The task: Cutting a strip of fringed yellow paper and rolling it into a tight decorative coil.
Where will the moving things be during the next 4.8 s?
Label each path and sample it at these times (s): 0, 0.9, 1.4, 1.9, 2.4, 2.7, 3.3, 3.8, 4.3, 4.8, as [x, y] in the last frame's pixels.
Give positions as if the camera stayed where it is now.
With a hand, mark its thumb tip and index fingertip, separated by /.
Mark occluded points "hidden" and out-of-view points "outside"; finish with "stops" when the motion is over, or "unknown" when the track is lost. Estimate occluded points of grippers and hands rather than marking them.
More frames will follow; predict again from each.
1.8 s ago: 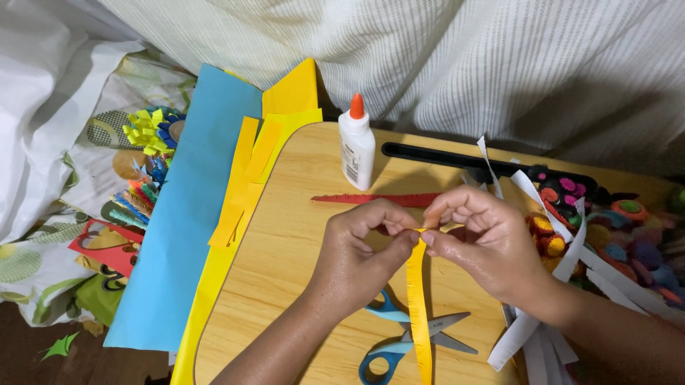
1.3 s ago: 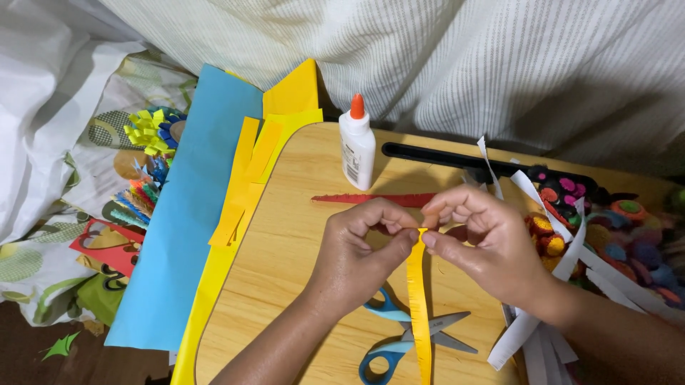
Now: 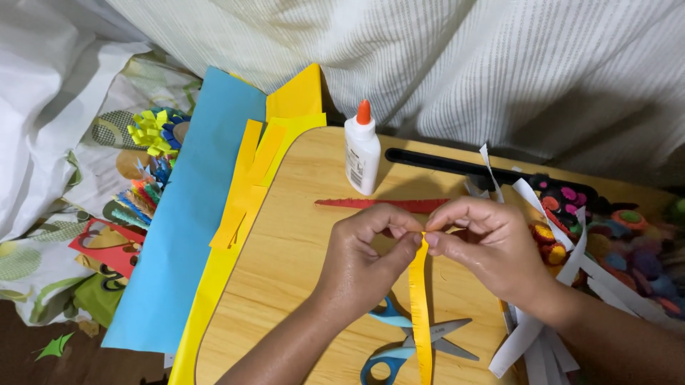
fringed yellow paper strip: [418, 306] [417, 308] [417, 307] [414, 307] [419, 307] [417, 307] [414, 306] [412, 309] [431, 302] [445, 307]
left hand: [415, 237]/[423, 229] [415, 242]/[423, 231] [415, 242]/[421, 225] [414, 238]/[422, 227] [418, 243]/[423, 226] [418, 239]/[422, 225] [416, 235]/[417, 220] [420, 234]/[401, 199] [418, 232]/[419, 226] [417, 242]/[418, 236]

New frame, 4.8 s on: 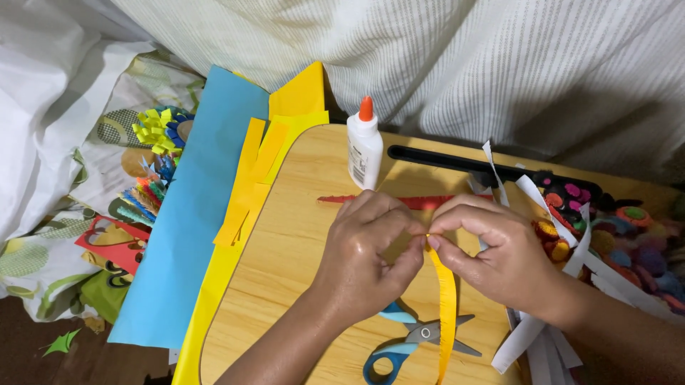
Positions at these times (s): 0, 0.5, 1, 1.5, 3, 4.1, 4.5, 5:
fringed yellow paper strip: [448, 305] [475, 298] [481, 302] [470, 300] [477, 305] [468, 298] [473, 300] [484, 309]
left hand: [420, 239]/[422, 234] [424, 235]/[425, 240] [425, 231]/[416, 238] [425, 233]/[425, 234] [423, 230]/[409, 238] [428, 240]/[433, 225] [420, 226]/[423, 219] [417, 232]/[415, 235]
right hand: [430, 236]/[432, 239] [428, 239]/[423, 248] [433, 238]/[429, 246] [433, 237]/[431, 242] [430, 239]/[425, 238] [441, 220]/[431, 212] [438, 225]/[428, 219] [432, 231]/[425, 230]

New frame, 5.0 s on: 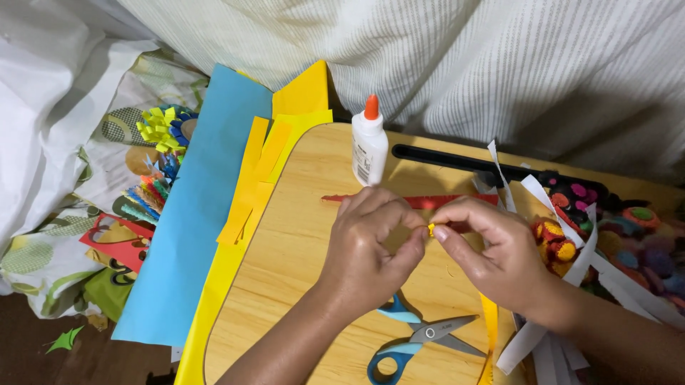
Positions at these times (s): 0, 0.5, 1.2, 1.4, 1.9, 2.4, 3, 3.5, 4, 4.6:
fringed yellow paper strip: [489, 308] [499, 303] [489, 300] [486, 300] [484, 300] [486, 299] [499, 316] [495, 314] [499, 308] [503, 319]
left hand: [422, 230]/[420, 233] [417, 229]/[420, 229] [421, 233]/[426, 234] [423, 233]/[425, 235] [427, 236]/[429, 237] [426, 238]/[430, 237] [429, 238]/[419, 244] [433, 229]/[419, 242] [431, 239]/[434, 229] [429, 228]/[430, 221]
right hand: [437, 230]/[430, 228] [441, 236]/[431, 231] [440, 235]/[436, 239] [440, 231]/[436, 236] [440, 233]/[432, 232] [439, 234]/[430, 234] [442, 237]/[440, 239] [437, 243]/[432, 230] [445, 229]/[440, 222] [441, 227]/[436, 218]

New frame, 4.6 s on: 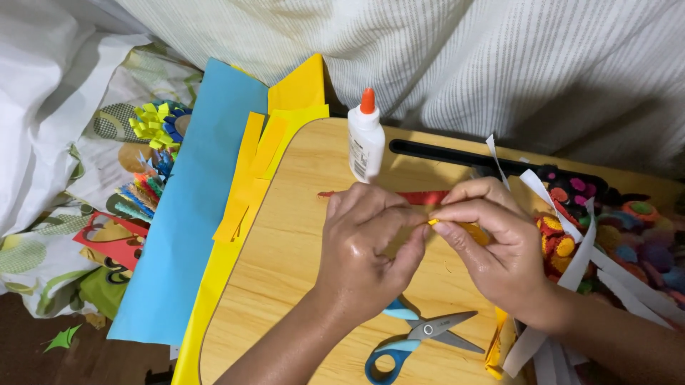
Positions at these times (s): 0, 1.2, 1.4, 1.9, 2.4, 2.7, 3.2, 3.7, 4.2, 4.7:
fringed yellow paper strip: [502, 318] [499, 317] [498, 311] [498, 310] [502, 313] [503, 311] [501, 316] [495, 305] [495, 310] [494, 296]
left hand: [426, 225]/[427, 219] [433, 240]/[426, 245] [437, 244]/[432, 239] [427, 225]/[432, 217] [421, 226]/[418, 231] [421, 227]/[415, 228] [428, 227]/[415, 233] [426, 229]/[431, 226] [424, 225]/[427, 222] [425, 229]/[421, 229]
right hand: [438, 224]/[434, 214] [440, 234]/[437, 232] [442, 228]/[438, 224] [437, 224]/[437, 221] [434, 231]/[432, 222] [435, 230]/[435, 228] [437, 232]/[435, 231] [442, 228]/[440, 218] [437, 229]/[434, 220] [436, 242]/[430, 229]

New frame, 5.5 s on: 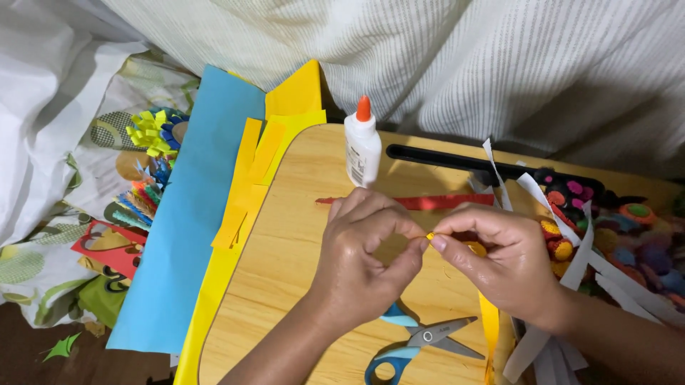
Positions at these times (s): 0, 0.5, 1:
fringed yellow paper strip: [488, 307] [485, 310] [474, 305]
left hand: [424, 241]/[419, 242] [417, 232]/[407, 242] [427, 239]/[424, 226]
right hand: [434, 240]/[431, 240] [430, 244]/[423, 233] [432, 247]/[427, 222]

